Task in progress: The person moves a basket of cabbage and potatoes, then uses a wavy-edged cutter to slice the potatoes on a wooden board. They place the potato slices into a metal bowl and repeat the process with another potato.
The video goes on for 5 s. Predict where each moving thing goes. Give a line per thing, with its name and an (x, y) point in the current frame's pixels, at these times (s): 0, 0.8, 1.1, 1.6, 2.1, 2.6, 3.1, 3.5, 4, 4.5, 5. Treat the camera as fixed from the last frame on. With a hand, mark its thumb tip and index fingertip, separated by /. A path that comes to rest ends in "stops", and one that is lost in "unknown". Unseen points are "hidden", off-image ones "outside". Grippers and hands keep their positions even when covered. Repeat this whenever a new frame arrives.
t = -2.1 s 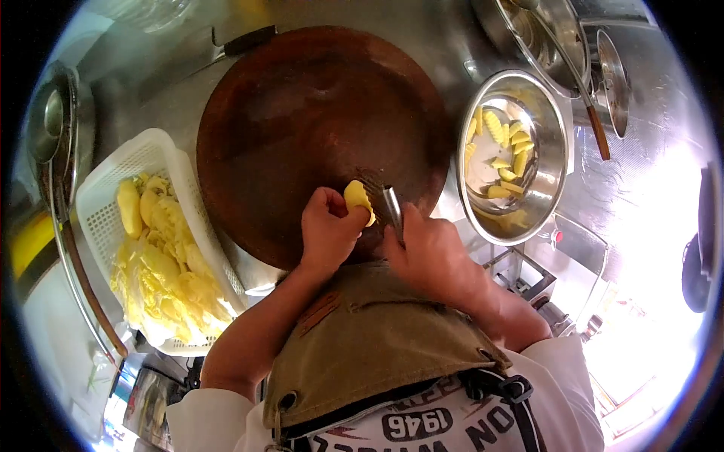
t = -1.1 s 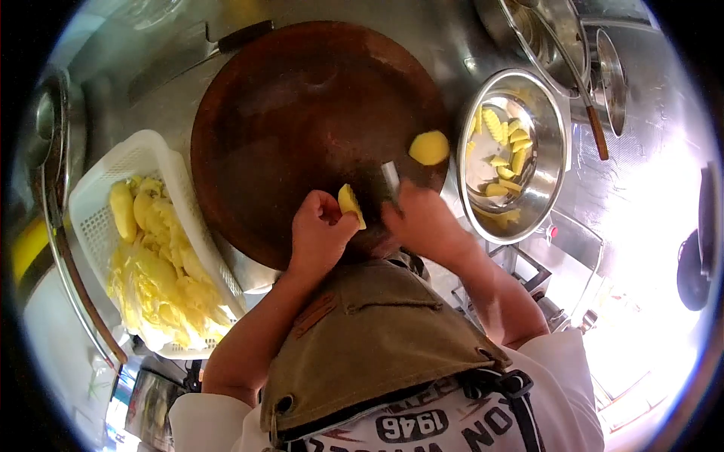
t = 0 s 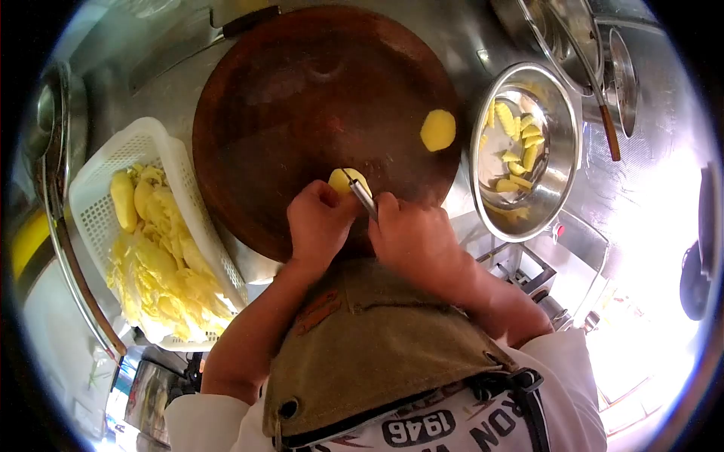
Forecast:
wavy-edged steel cutter: (361, 195) (351, 202) (346, 199) (347, 206) (421, 183) (449, 203) (533, 209) (475, 198) (388, 193) (355, 193) (353, 208)
peeled potato piece: (347, 184) (343, 185) (343, 185) (337, 188) (339, 194) (407, 183) hidden hidden hidden hidden hidden
round potato slice: (438, 130) (438, 130) (438, 130) (438, 130) (438, 130) (438, 130) (442, 120) (355, 167) (354, 184) stops
left hand: (353, 197)/(332, 209) (344, 201)/(331, 207) (342, 201)/(333, 206) (336, 209)/(330, 211) (337, 213)/(321, 197) (414, 197)/(406, 164) (482, 136)/(482, 121) (379, 185)/(365, 160) (358, 218)/(363, 201) (352, 219)/(361, 205) (344, 222)/(350, 209)
right hand: (375, 221)/(390, 218) (361, 226)/(377, 217) (364, 220)/(373, 213) (355, 229)/(371, 218) (418, 194)/(430, 191) (454, 218)/(449, 209) (535, 213)/(531, 201) (482, 215)/(480, 197) (398, 213)/(415, 209) (383, 220)/(389, 214) (371, 231)/(383, 225)

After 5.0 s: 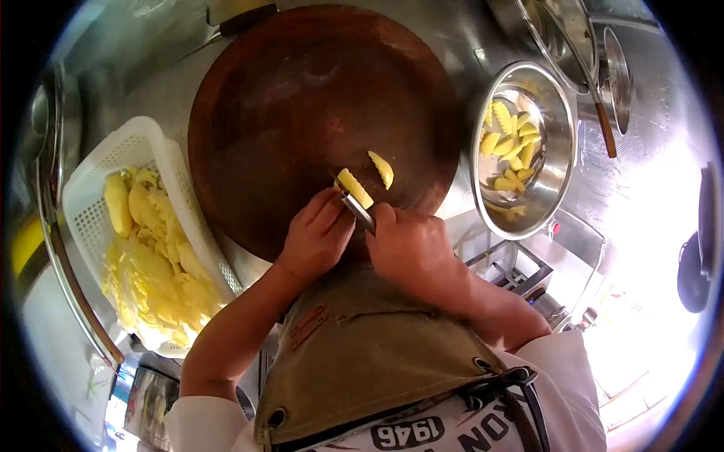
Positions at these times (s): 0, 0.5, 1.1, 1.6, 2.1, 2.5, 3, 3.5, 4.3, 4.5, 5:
wavy-edged steel cutter: (355, 208) (352, 190) (403, 179) (530, 182) (505, 187) (490, 194) (431, 202) (394, 192) (387, 208) (381, 209) (374, 201)
round potato slice: (353, 189) (349, 180) (368, 177) hidden hidden hidden hidden hidden hidden hidden hidden
small peeled potato: (140, 205) (140, 205) (140, 205) (140, 205) (138, 195) (137, 189) (299, 219) (370, 199) (365, 190) stops
left hand: (344, 223)/(351, 209) (346, 220)/(352, 207) (393, 199)/(370, 164) (469, 163)/(468, 135) (124, 201)/(111, 201) (140, 185)/(137, 183) (319, 229)/(295, 199) (368, 210)/(353, 206) (365, 196)/(345, 203) stops
right hand: (374, 232)/(385, 225) (365, 218)/(386, 213) (407, 199)/(399, 198) (536, 192)/(529, 184) (508, 202)/(508, 193) (495, 209)/(494, 206) (439, 224)/(449, 224) (404, 220)/(417, 212) (401, 237)/(418, 234) (405, 237)/(412, 235) (390, 227)/(402, 216)

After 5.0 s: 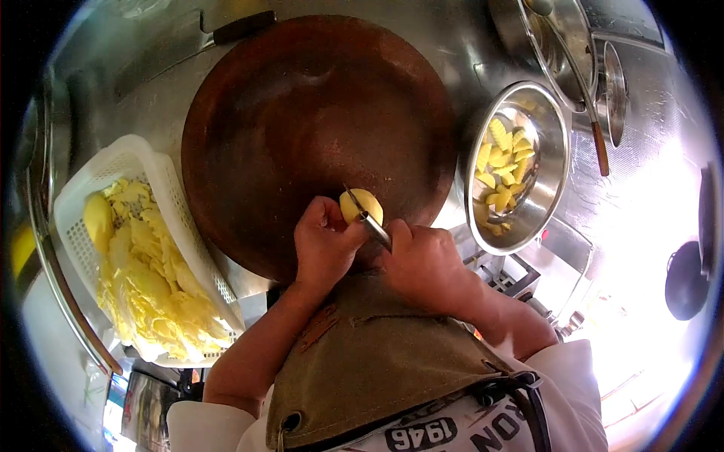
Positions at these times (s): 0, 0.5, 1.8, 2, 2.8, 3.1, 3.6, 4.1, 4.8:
wavy-edged steel cutter: (370, 225) (362, 223) (375, 218) (367, 223) (341, 218) (349, 234) (336, 240) (342, 234) (399, 215)
small peeled potato: (361, 209) (360, 211) (336, 223) (336, 218) (334, 217) (329, 221) (332, 217) (327, 223) (327, 225)
left hand: (363, 221)/(342, 221) (360, 221)/(341, 221) (338, 234)/(323, 236) (341, 227)/(321, 234) (338, 228)/(319, 235) (334, 235)/(319, 240) (336, 235)/(322, 237) (323, 243)/(313, 243) (327, 245)/(311, 230)
right hand: (385, 251)/(397, 241) (368, 256)/(394, 250) (381, 240)/(395, 230) (379, 250)/(397, 251) (359, 240)/(374, 238) (362, 259)/(379, 258) (352, 266)/(365, 262) (350, 260)/(367, 255) (400, 238)/(404, 232)

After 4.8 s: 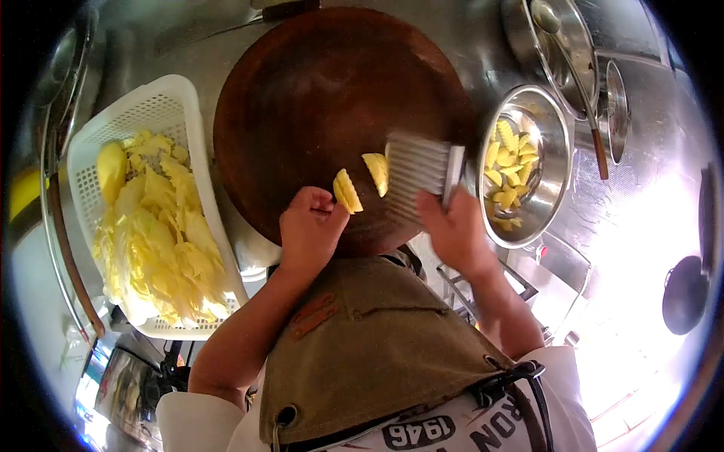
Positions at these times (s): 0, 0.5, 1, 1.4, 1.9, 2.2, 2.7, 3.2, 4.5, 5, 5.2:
wavy-edged steel cutter: (422, 175) (454, 215) (510, 236) (511, 237) (480, 211) (437, 204) (405, 190) (379, 201) (372, 221) (377, 201) (445, 175)
small peeled potato: (347, 192) (379, 185) (522, 188) hidden hidden hidden hidden hidden hidden hidden hidden
ridged potato slice: (407, 162) (407, 162) (407, 162) (394, 172) (378, 184) (341, 202) (371, 200) (371, 195) (362, 201) (357, 206) (365, 203)
left hand: (346, 210)/(331, 196) (386, 197)/(374, 169) (526, 183)/(523, 164) (531, 165)/(526, 148) (396, 192)/(381, 171) (333, 202)/(319, 194) (366, 225)/(368, 209) (365, 227)/(372, 214) (354, 233)/(360, 219) (352, 227)/(359, 215) (367, 227)/(358, 196)
right hand: (422, 195)/(424, 194) (461, 229)/(459, 218) (510, 253)/(507, 239) (510, 255)/(507, 244) (484, 232)/(484, 224) (444, 222)/(449, 215) (411, 211)/(425, 209) (404, 231)/(410, 226) (383, 243)/(395, 233) (389, 225)/(403, 219) (447, 186)/(454, 187)

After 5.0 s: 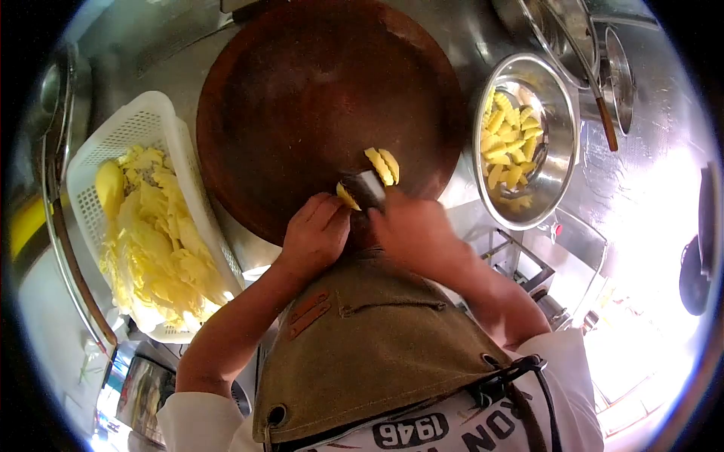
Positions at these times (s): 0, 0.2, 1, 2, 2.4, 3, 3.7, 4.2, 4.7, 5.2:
wavy-edged steel cutter: (364, 190) (436, 156) (460, 199) (526, 189) (503, 187) (421, 171) (404, 155) (408, 167) (406, 174) (390, 184)
ridged potato slice: (347, 197) (356, 194) (409, 184) hidden hidden hidden hidden hidden hidden hidden
long peeled potato: (110, 188) (110, 188) (110, 188) (110, 188) (111, 176) (349, 195) (378, 174) (380, 170) stops
left hand: (343, 219)/(348, 206) (358, 218)/(345, 186) (404, 196)/(398, 166) (141, 128)/(123, 126) (128, 183)/(114, 177) (366, 183)/(332, 170) (377, 182)/(351, 175) (383, 174)/(357, 172) (384, 171)/(357, 170) (380, 180)/(352, 170)
right hand: (378, 215)/(394, 207) (439, 168)/(448, 168) (466, 217)/(455, 205) (535, 201)/(530, 186) (509, 203)/(509, 186) (437, 194)/(434, 183) (412, 190)/(420, 177) (415, 193)/(431, 190) (420, 210)/(439, 209) (416, 225)/(431, 212)

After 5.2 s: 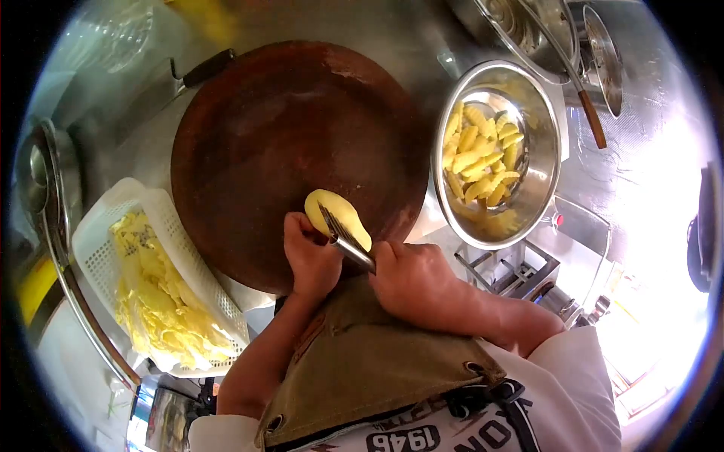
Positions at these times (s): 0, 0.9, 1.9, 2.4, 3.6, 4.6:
wavy-edged steel cutter: (346, 242) (338, 224) (353, 219) (342, 242) (331, 225) (412, 200)
long peeled potato: (337, 220) (329, 221) (326, 231) (324, 223) (324, 216) (345, 231)
left hand: (343, 231)/(314, 227) (341, 228)/(316, 230) (331, 232)/(319, 233) (336, 232)/(318, 231) (334, 230)/(319, 232) (350, 228)/(315, 209)
right hand: (375, 276)/(388, 264) (324, 270)/(352, 188) (358, 249)/(372, 238) (354, 275)/(372, 267) (343, 254)/(358, 243) (437, 207)/(437, 199)

